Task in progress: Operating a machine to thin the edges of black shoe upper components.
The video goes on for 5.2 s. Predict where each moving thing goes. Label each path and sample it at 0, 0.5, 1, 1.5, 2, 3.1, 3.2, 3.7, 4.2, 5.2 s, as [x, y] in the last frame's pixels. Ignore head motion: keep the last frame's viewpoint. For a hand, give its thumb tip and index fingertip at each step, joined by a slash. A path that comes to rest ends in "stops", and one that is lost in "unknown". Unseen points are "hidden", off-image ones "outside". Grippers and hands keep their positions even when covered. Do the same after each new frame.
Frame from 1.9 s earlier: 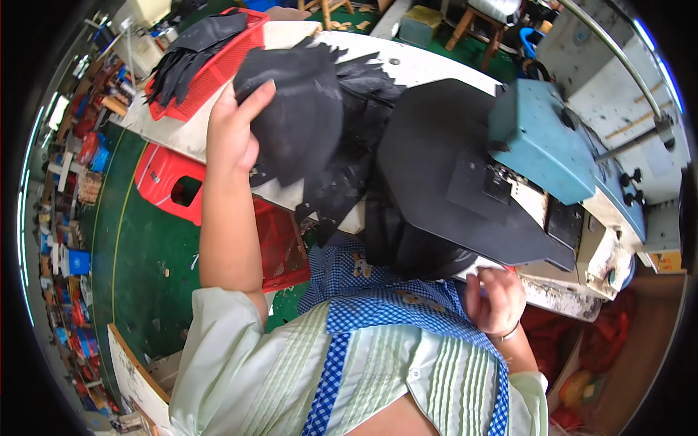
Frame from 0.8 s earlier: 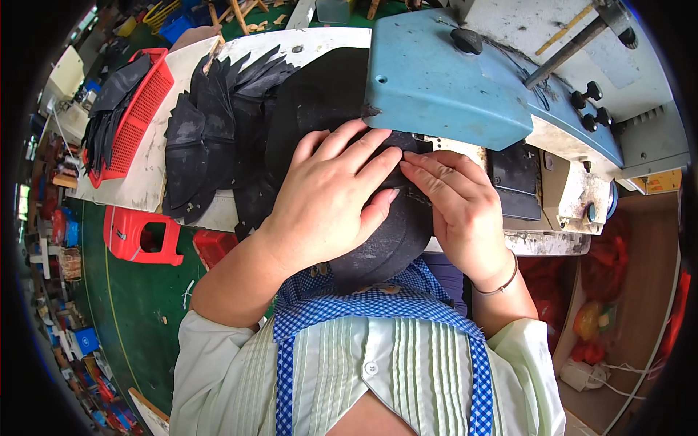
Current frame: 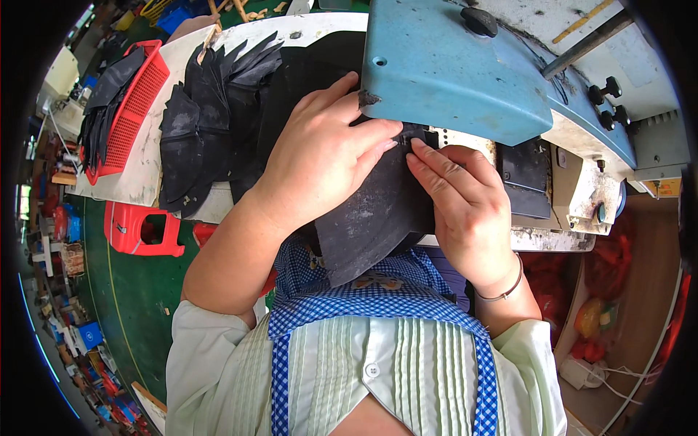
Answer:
black leather shoe upper piece: [358, 169] [360, 150] [351, 142] [346, 136] [332, 122] [319, 191] [306, 196] [308, 205] [281, 265] [363, 249]
left hand: [385, 149]/[394, 129] [385, 143]/[387, 113] [368, 121]/[366, 105] [362, 123]/[358, 102] [359, 156]/[360, 101] [358, 266]/[362, 207] [339, 250]/[345, 197] [270, 145]/[273, 131] [141, 209]/[152, 211] [173, 126]/[146, 121]
right hand: [430, 200]/[417, 157] [435, 193]/[415, 152] [433, 193]/[415, 153] [428, 195]/[414, 158] [427, 196]/[415, 161] [436, 189]/[427, 173] [401, 227]/[383, 203] [378, 233]/[365, 195] [326, 270]/[330, 259] [421, 246]/[417, 241]

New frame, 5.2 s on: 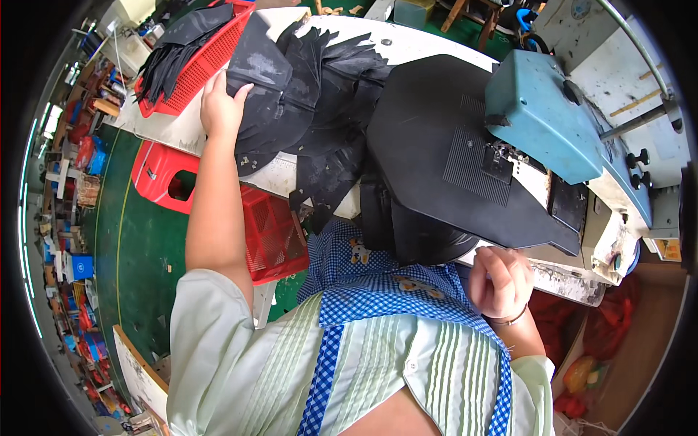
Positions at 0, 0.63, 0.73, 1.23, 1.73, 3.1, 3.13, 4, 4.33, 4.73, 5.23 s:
black leather shoe upper piece: [262, 93] [421, 185] [428, 190] [443, 190] [441, 190] [443, 154] [442, 154] [434, 129] [422, 106] [415, 80] [412, 190]
left hand: [251, 88]/[225, 74] [417, 200]/[385, 110] [430, 215]/[442, 144] [463, 196]/[475, 160] [466, 177]/[483, 151] [460, 134]/[465, 122] [459, 133]/[464, 121] [441, 172]/[464, 138] [449, 156]/[461, 119] [454, 129]/[452, 92] [423, 252]/[447, 212]
right hand: [474, 255]/[479, 246] [468, 234]/[466, 189] [474, 231]/[473, 185] [497, 212]/[493, 173] [502, 209]/[497, 174] [501, 206]/[493, 167] [501, 206]/[493, 167] [502, 205]/[493, 171] [499, 204]/[492, 173] [495, 204]/[493, 175] [478, 220]/[482, 201]

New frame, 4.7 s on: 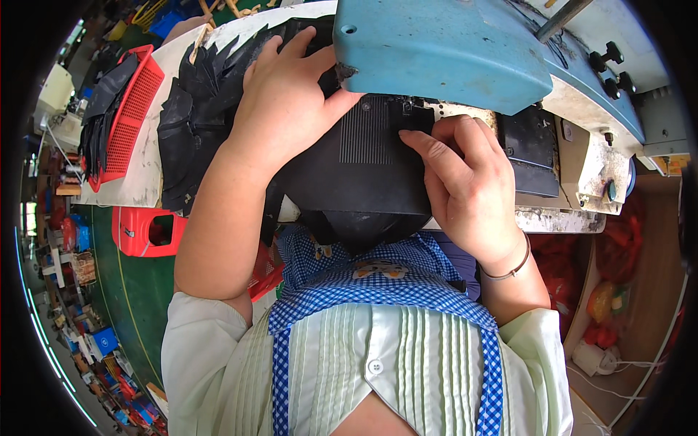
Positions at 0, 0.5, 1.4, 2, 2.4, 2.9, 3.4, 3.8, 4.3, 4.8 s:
black leather shoe upper piece: [294, 60] [322, 184] [294, 266] [364, 216] [359, 231] stops
black leather shoe upper piece: [180, 129] [180, 129] [180, 129] [188, 129] [222, 188] [340, 165] [362, 167] [361, 169] [351, 153] [346, 140]
left hand: [357, 94]/[345, 53] [353, 249]/[363, 198] [148, 201]/[160, 207] [180, 137]/[165, 145] [205, 180]/[190, 134] [362, 193]/[371, 143] [380, 168]/[392, 122] [381, 150]/[386, 110] [382, 136]/[387, 117] [377, 129]/[385, 100]
right hand: [430, 165]/[412, 134] [405, 196]/[396, 175] [323, 263]/[326, 251] [404, 195]/[407, 190] [386, 225]/[386, 217] [418, 210]/[400, 170] [435, 191]/[418, 151] [435, 192]/[421, 147] [432, 192]/[416, 141] [430, 191]/[412, 138]

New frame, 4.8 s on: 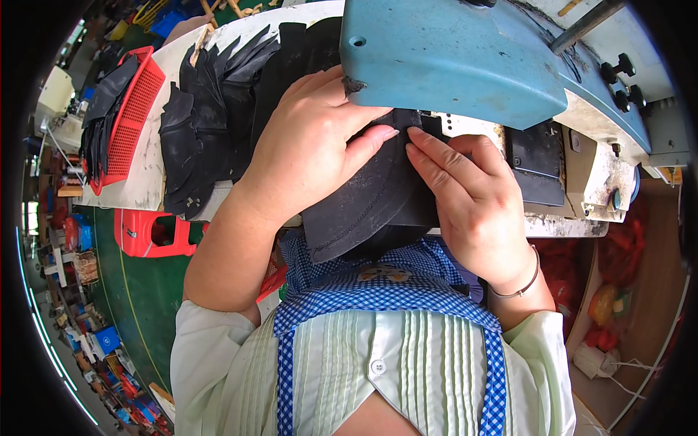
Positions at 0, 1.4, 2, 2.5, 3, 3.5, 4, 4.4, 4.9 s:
black leather shoe upper piece: [351, 147] [334, 122] [316, 95] [311, 74] [306, 185] [307, 186] [304, 224] [302, 180] [328, 248]
left hand: [383, 136]/[391, 107] [357, 100]/[342, 71] [345, 89]/[311, 68] [339, 62]/[287, 54] [324, 216]/[311, 181] [247, 140]/[252, 124] [207, 187]/[200, 179] [271, 259]/[233, 194] [277, 289]/[293, 218]
right hand: [436, 200]/[419, 147] [438, 186]/[414, 153] [438, 188]/[417, 151] [438, 157]/[406, 122] [420, 204]/[405, 179] [361, 235]/[338, 211] [316, 234]/[320, 216] [297, 258]/[285, 179] [285, 317]/[258, 203]

